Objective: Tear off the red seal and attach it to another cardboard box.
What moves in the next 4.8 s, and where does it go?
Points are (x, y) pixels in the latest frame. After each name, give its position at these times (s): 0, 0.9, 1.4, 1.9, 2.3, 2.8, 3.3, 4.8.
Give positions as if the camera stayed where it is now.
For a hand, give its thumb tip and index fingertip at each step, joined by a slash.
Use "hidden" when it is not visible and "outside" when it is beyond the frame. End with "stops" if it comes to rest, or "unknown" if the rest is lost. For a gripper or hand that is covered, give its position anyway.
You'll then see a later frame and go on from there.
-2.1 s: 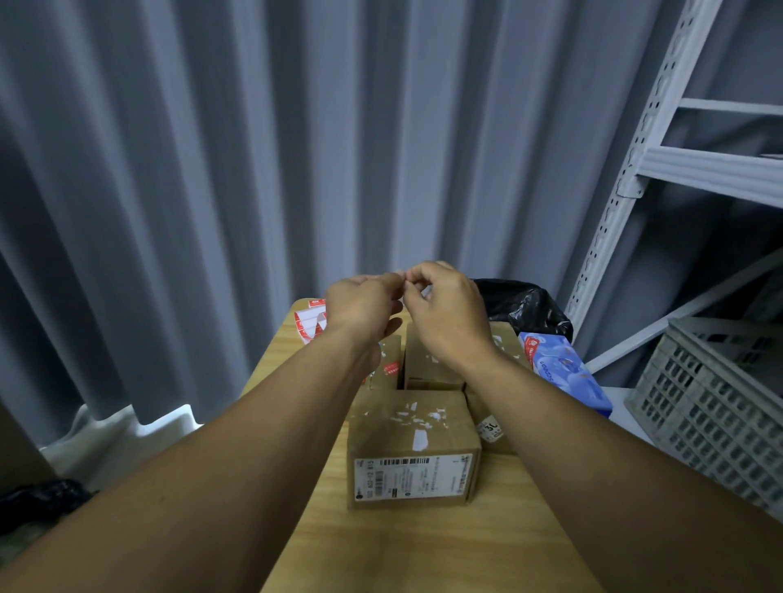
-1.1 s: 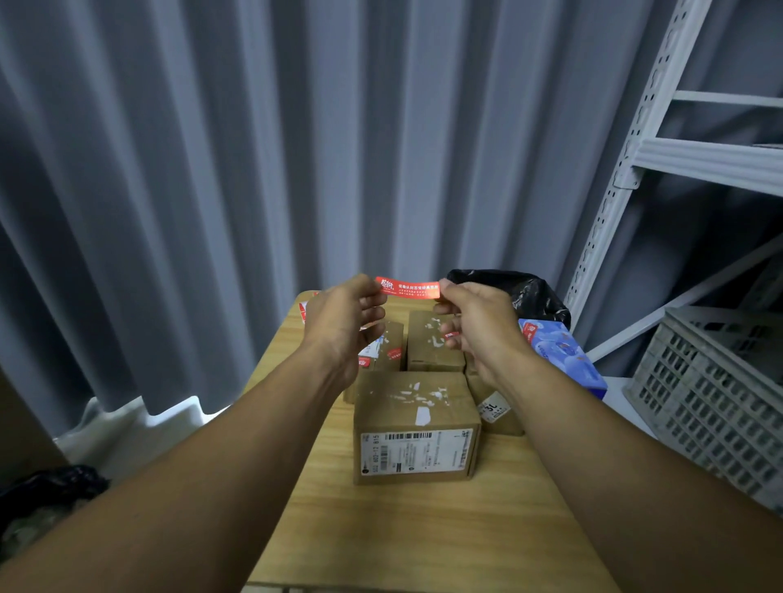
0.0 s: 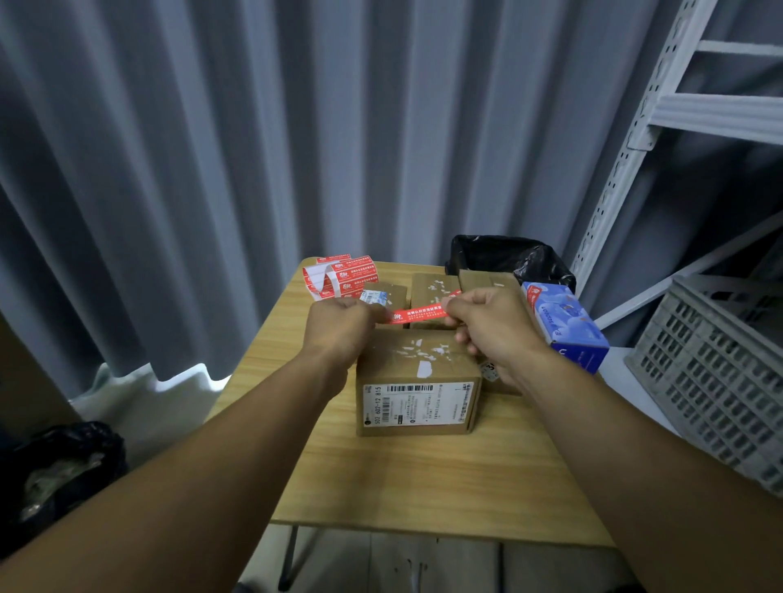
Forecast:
red seal sticker: (418, 314) (413, 346) stops
left hand: (388, 310)/(389, 311) (388, 337)/(390, 344) (388, 338)/(387, 344) (390, 340)/(386, 347) (389, 342)/(385, 350) (392, 341)/(384, 350) (385, 332)/(379, 332) (376, 335)/(364, 339)
right hand: (446, 300)/(445, 314) (434, 328)/(444, 344) (434, 333)/(442, 346) (436, 339)/(445, 350) (437, 342)/(446, 351) (436, 343)/(445, 351) (425, 328)/(459, 312) (442, 337)/(465, 333)

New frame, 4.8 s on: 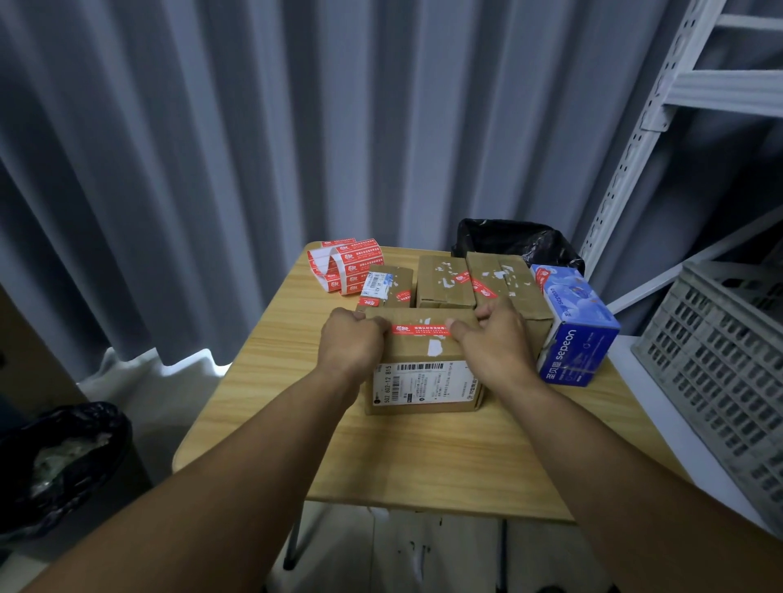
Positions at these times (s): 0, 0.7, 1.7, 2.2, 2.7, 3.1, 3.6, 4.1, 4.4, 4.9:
red seal sticker: (421, 330) (396, 322) (322, 310) (293, 293) (295, 275) (297, 269) stops
cardboard box with large white label and red logo: (423, 361) (398, 357) (323, 346) (294, 327) (296, 306) (300, 299) (302, 299) (292, 299) stops
small flat cardboard box with white label: (387, 287) (387, 287) (387, 287) (387, 287) (387, 287) (387, 287) (387, 287) (369, 302) (383, 289) (377, 304)
left hand: (383, 313)/(370, 318) (340, 306)/(345, 306) (291, 306)/(280, 309) (265, 317)/(267, 308) (273, 292)/(282, 278) (275, 282)/(285, 268) (277, 278)/(270, 269) (332, 256)/(340, 240) (366, 283)/(374, 281) (359, 298)/(371, 301)
right hand: (450, 316)/(473, 312) (442, 308)/(445, 317) (355, 314)/(358, 313) (313, 310)/(320, 319) (306, 288)/(307, 303) (318, 288)/(313, 299) (320, 287)/(314, 299) (361, 288)/(359, 282) (359, 308)/(364, 298) (365, 311)/(364, 304)

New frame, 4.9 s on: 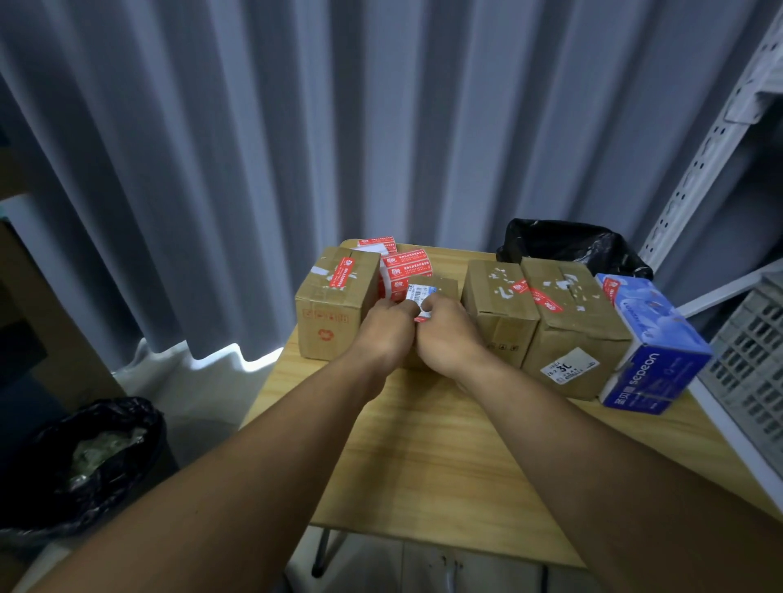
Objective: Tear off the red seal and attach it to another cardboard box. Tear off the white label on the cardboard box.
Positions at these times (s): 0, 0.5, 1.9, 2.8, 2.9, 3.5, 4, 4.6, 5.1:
small flat cardboard box with white label: (426, 313) (434, 361) (480, 407) (491, 410) (489, 407) (490, 403) stops
left hand: (412, 309)/(427, 314) (417, 339)/(431, 347) (449, 370)/(448, 347) (473, 383)/(470, 357) (470, 381)/(467, 354) (475, 377)/(464, 347) stops
right hand: (417, 322)/(414, 313) (422, 359)/(435, 332) (495, 429)/(489, 345) (526, 408)/(523, 389) (525, 406)/(521, 391) (523, 382)/(523, 390) (524, 375)/(524, 388) (528, 369)/(524, 385) (520, 383)/(509, 375)

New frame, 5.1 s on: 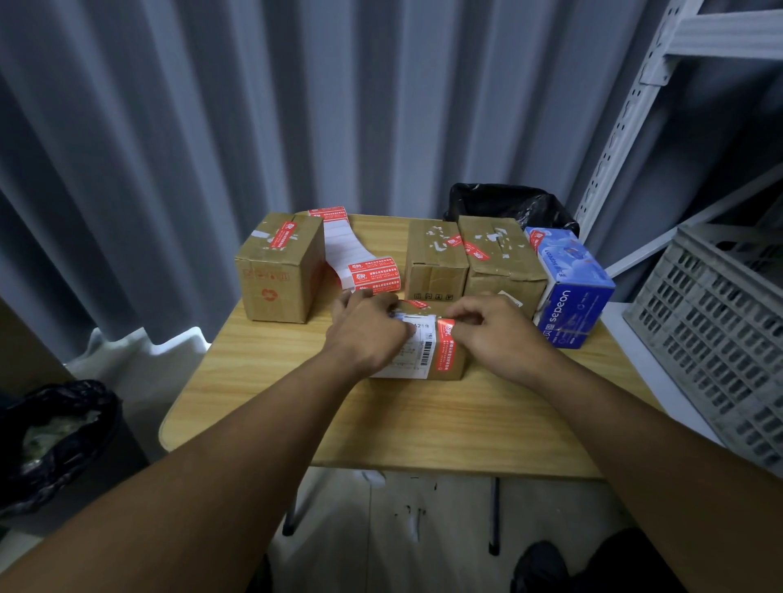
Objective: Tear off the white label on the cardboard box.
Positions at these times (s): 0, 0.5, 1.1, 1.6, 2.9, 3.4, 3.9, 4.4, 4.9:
red seal sticker: (444, 345) (445, 345) (447, 339) (451, 328) (450, 320) (455, 311) (457, 299) (459, 300) (462, 288)
left hand: (409, 320)/(401, 302) (415, 321)/(404, 306) (421, 331)/(406, 307) (420, 313)/(412, 304) (418, 305)/(415, 302) (430, 302)/(403, 288) (399, 347)/(412, 294) (392, 350)/(409, 299) (392, 351)/(411, 299)
right hand: (447, 322)/(438, 317) (444, 317)/(446, 325) (446, 310)/(449, 318) (449, 294)/(451, 303) (452, 286)/(454, 296) (459, 274)/(460, 286) (461, 267)/(461, 278) (460, 268)/(464, 279) (461, 258)/(464, 269)

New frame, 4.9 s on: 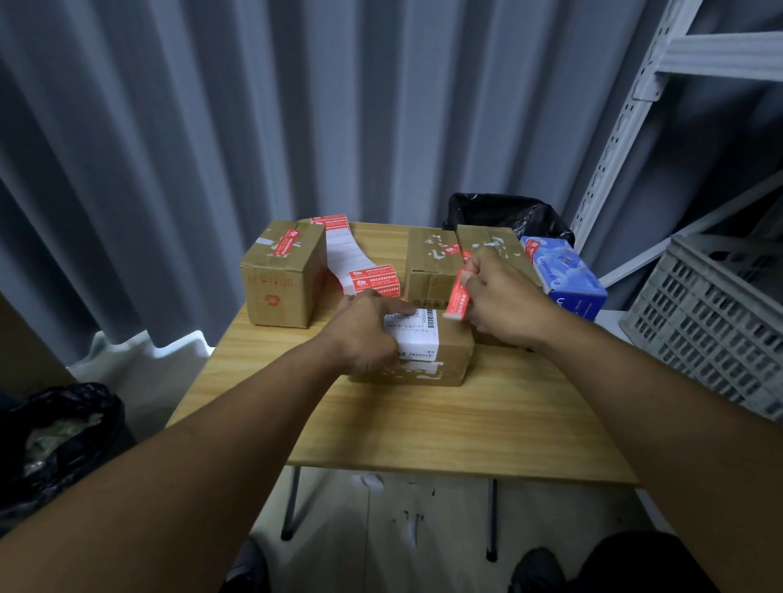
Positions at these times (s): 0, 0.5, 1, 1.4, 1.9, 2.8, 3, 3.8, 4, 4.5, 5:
small flat cardboard box with white label: (414, 347) (420, 350) (428, 356) stops
red seal sticker: (459, 295) (455, 284) (446, 278) (435, 284) (436, 271) (426, 293) (425, 295) (427, 318) (426, 324) (424, 330) (422, 333)
left hand: (391, 356)/(409, 306) (410, 350)/(408, 313) (409, 336)/(410, 320) (406, 310)/(400, 303) (428, 281)/(408, 308) (401, 294)/(400, 306) (397, 296)/(399, 307) (400, 311)/(404, 320) (399, 315)/(405, 326) (398, 316)/(400, 327) (395, 318)/(394, 329)
right hand: (458, 266)/(461, 276) (460, 254)/(463, 268) (451, 255)/(450, 263) (443, 263)/(441, 268) (444, 260)/(439, 258) (449, 274)/(447, 281) (451, 280)/(447, 284) (449, 303)/(457, 310) (447, 311)/(453, 320) (445, 318)/(450, 326) (440, 318)/(445, 320)

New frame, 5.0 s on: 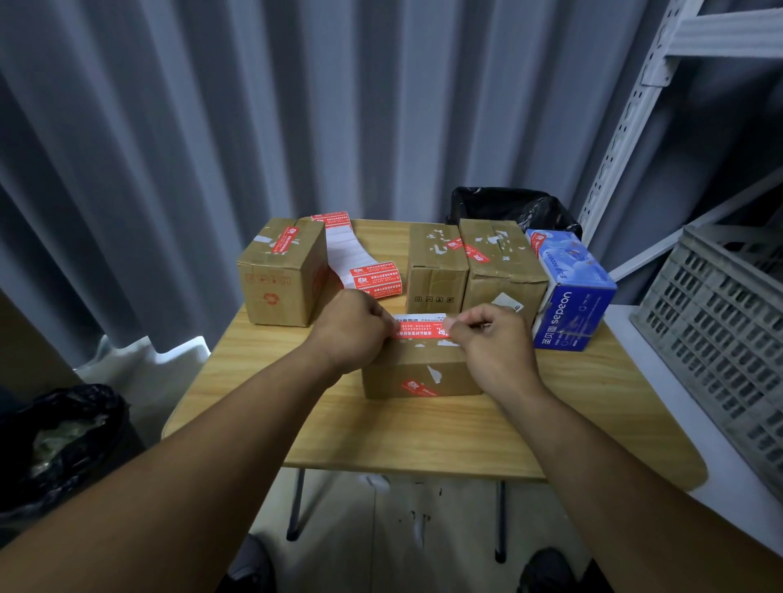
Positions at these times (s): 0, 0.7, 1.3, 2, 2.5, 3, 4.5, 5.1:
left hand: (395, 315)/(395, 326) (395, 317)/(393, 331) (391, 319)/(387, 331) (393, 319)/(387, 330) (395, 321)/(389, 333) (393, 321)/(386, 330) (389, 319)/(388, 329) (409, 315)/(380, 307)
right hand: (441, 314)/(447, 316) (444, 321)/(451, 330) (446, 323)/(453, 333) (453, 321)/(464, 314) (409, 318)/(472, 307) (440, 314)/(482, 303) (451, 314)/(476, 305) (439, 313)/(478, 311)

